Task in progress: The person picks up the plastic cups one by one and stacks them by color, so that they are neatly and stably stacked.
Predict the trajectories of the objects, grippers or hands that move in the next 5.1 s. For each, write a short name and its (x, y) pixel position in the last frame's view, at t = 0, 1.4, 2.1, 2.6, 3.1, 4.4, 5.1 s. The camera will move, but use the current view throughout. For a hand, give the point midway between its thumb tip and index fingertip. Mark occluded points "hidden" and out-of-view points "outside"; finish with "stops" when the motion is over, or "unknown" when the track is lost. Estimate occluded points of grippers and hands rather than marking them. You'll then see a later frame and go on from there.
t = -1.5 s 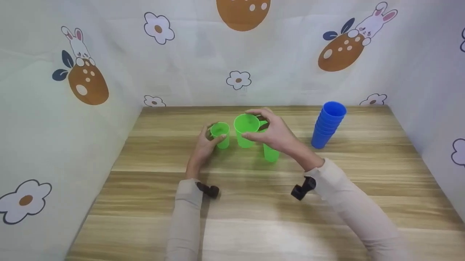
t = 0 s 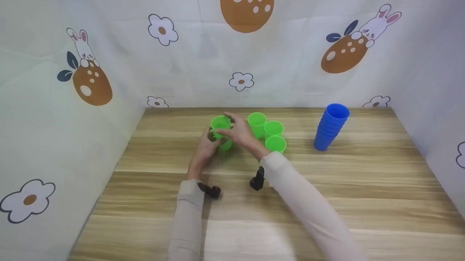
green plastic cup: (275, 146) (275, 146) (275, 150) (275, 150) (269, 150) (229, 117) (221, 125)
right hand: (217, 123) (266, 135) (273, 142) (273, 147) (267, 145) (226, 112) (218, 122)

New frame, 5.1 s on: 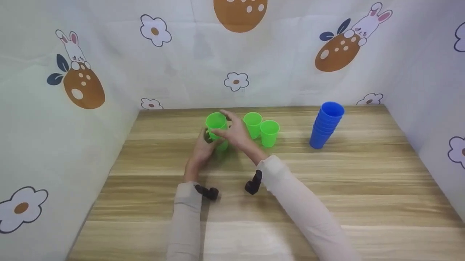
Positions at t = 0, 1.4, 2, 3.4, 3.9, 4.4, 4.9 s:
green plastic cup: (270, 133) (270, 133) (270, 133) (246, 112) (224, 110) (218, 115) (216, 124)
right hand: (214, 122) (261, 128) (267, 129) (242, 109) (221, 107) (214, 111) (222, 112)

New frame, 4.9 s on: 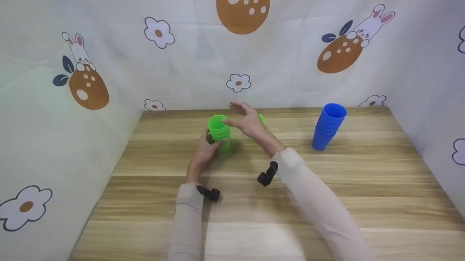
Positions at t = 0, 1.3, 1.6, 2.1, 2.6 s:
green plastic cup: (262, 120) (254, 127) (254, 126) (250, 112) (227, 103)
right hand: (224, 113) (251, 125) (252, 125) (246, 111) (226, 101)

